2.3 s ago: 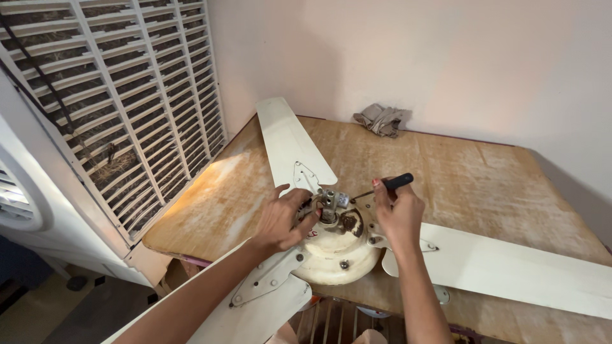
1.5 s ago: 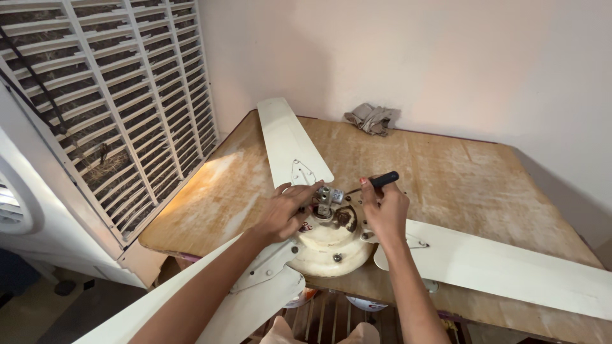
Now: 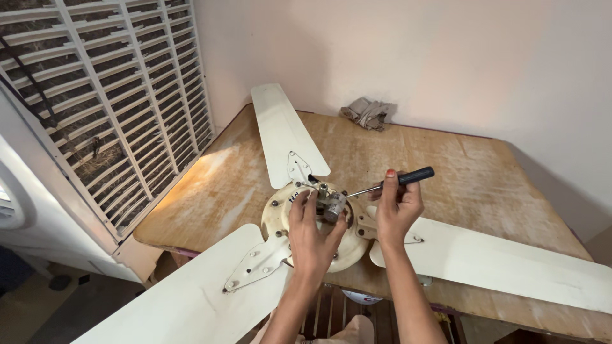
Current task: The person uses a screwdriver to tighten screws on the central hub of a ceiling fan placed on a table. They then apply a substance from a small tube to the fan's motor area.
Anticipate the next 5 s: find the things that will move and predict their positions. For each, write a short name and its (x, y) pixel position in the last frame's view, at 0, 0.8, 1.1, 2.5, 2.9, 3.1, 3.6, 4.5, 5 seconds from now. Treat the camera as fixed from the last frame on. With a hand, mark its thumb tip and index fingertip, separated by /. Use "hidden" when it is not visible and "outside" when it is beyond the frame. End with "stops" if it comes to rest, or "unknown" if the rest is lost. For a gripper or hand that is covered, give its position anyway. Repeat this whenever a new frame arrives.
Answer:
black-handled screwdriver: (392, 183) (398, 181) (383, 187) (378, 226) (378, 231) (376, 232) (375, 226) (356, 235) (362, 236)
silver cylindrical capacitor: (334, 207) (315, 205) (314, 205) (312, 202) (312, 204) (311, 205) (309, 206) hidden hidden
left hand: (341, 218)/(314, 191) (312, 210)/(307, 192) (311, 218)/(302, 195) (321, 199)/(319, 184) (323, 208)/(322, 183) (322, 207)/(322, 184) (324, 210)/(318, 187) (323, 217)/(318, 186) (318, 222)/(318, 184)
right hand: (390, 174)/(387, 177) (391, 175)/(389, 177) (373, 187)/(376, 182) (368, 223)/(371, 221) (362, 229)/(366, 227) (361, 229)/(367, 226) (365, 226)/(370, 223) (348, 226)/(359, 227) (353, 227)/(362, 225)

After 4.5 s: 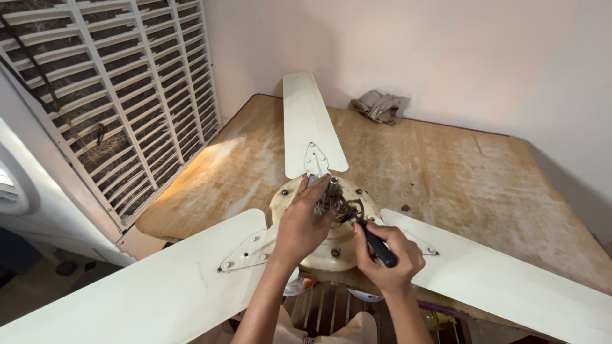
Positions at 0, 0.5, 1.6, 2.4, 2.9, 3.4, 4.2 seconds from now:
black-handled screwdriver: (369, 236) (376, 237) (407, 203) (401, 208) stops
silver cylindrical capacitor: hidden hidden (333, 211) (350, 209) stops
left hand: (332, 214)/(327, 181) (326, 219)/(327, 178) (331, 221)/(324, 199) (349, 217)/(342, 212) (347, 215)/(339, 212) (345, 216)/(339, 212) (349, 211)/(337, 207)
right hand: (358, 225)/(370, 226) (364, 226)/(374, 224) (403, 203)/(404, 194) (409, 217)/(402, 208) (367, 238)/(354, 193) (345, 234)/(352, 196) (337, 231)/(352, 202)

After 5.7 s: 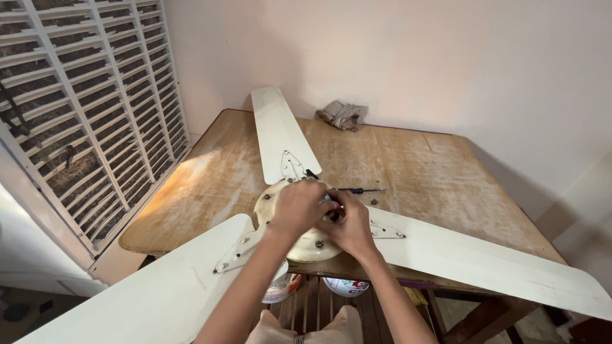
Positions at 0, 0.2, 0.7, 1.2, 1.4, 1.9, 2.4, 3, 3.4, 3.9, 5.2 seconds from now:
silver cylindrical capacitor: (325, 200) (325, 200) (327, 200) (328, 200) (331, 199) (333, 201) (329, 207) (343, 196) (362, 184) (330, 207) (297, 220)
left hand: (329, 205)/(320, 199) (321, 207)/(321, 205) (313, 203)/(313, 204) (322, 207)/(317, 204) (329, 205)/(321, 202) (324, 210)/(319, 200) (319, 210)/(317, 197) (308, 210)/(311, 199) (327, 212)/(320, 205) (336, 233)/(326, 208) (299, 224)/(298, 212)
right hand: (319, 220)/(328, 194) (323, 217)/(329, 195) (318, 222)/(329, 197) (317, 221)/(331, 197) (320, 219)/(335, 198) (321, 214)/(342, 192) (325, 219)/(335, 197) (344, 202)/(345, 199) (363, 191)/(357, 194) (338, 215)/(343, 198) (336, 191)/(332, 187)

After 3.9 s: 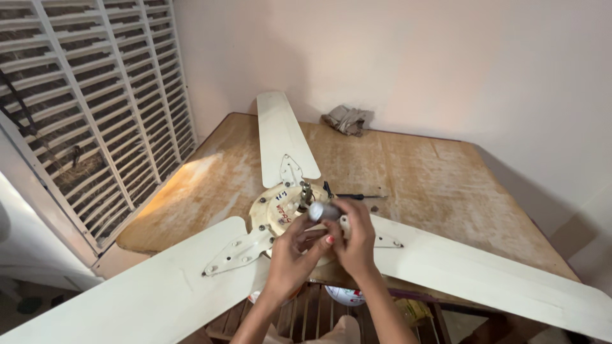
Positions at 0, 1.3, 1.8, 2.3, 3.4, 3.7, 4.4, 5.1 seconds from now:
silver cylindrical capacitor: (324, 211) (292, 224) (287, 220) hidden hidden hidden (276, 214) hidden
left hand: (328, 238)/(320, 212) (294, 228)/(294, 216) (291, 222)/(285, 211) (305, 225)/(308, 212) (327, 202)/(323, 197) stops
right hand: (332, 220)/(337, 203) (334, 196)/(330, 191) (334, 197)/(330, 192) (335, 196)/(333, 190) (336, 201)/(330, 192) (331, 198)/(330, 195) (328, 197)/(329, 192) (340, 195)/(333, 194)

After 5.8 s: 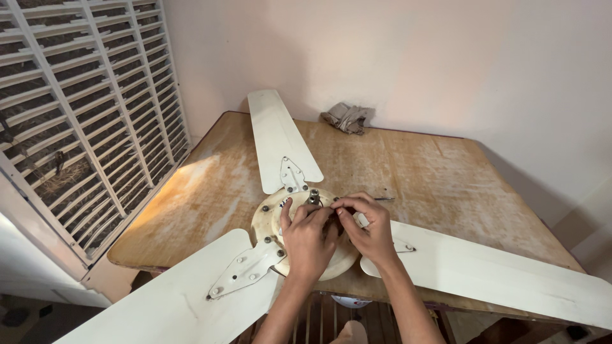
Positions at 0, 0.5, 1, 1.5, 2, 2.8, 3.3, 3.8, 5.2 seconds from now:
right hand: (341, 211)/(335, 205) (339, 210)/(336, 208) (348, 199)/(343, 203) (342, 206)/(335, 203) stops

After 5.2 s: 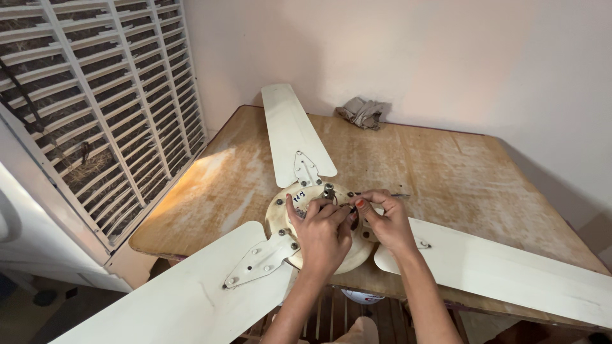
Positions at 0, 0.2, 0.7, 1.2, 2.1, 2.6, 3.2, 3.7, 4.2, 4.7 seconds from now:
left hand: (346, 218)/(349, 210) (349, 218)/(349, 209) (343, 218)/(348, 208) (351, 214)/(346, 210) (343, 221)/(345, 209) (347, 220)/(341, 201) (292, 234)/(302, 203) (342, 224)/(344, 212) stops

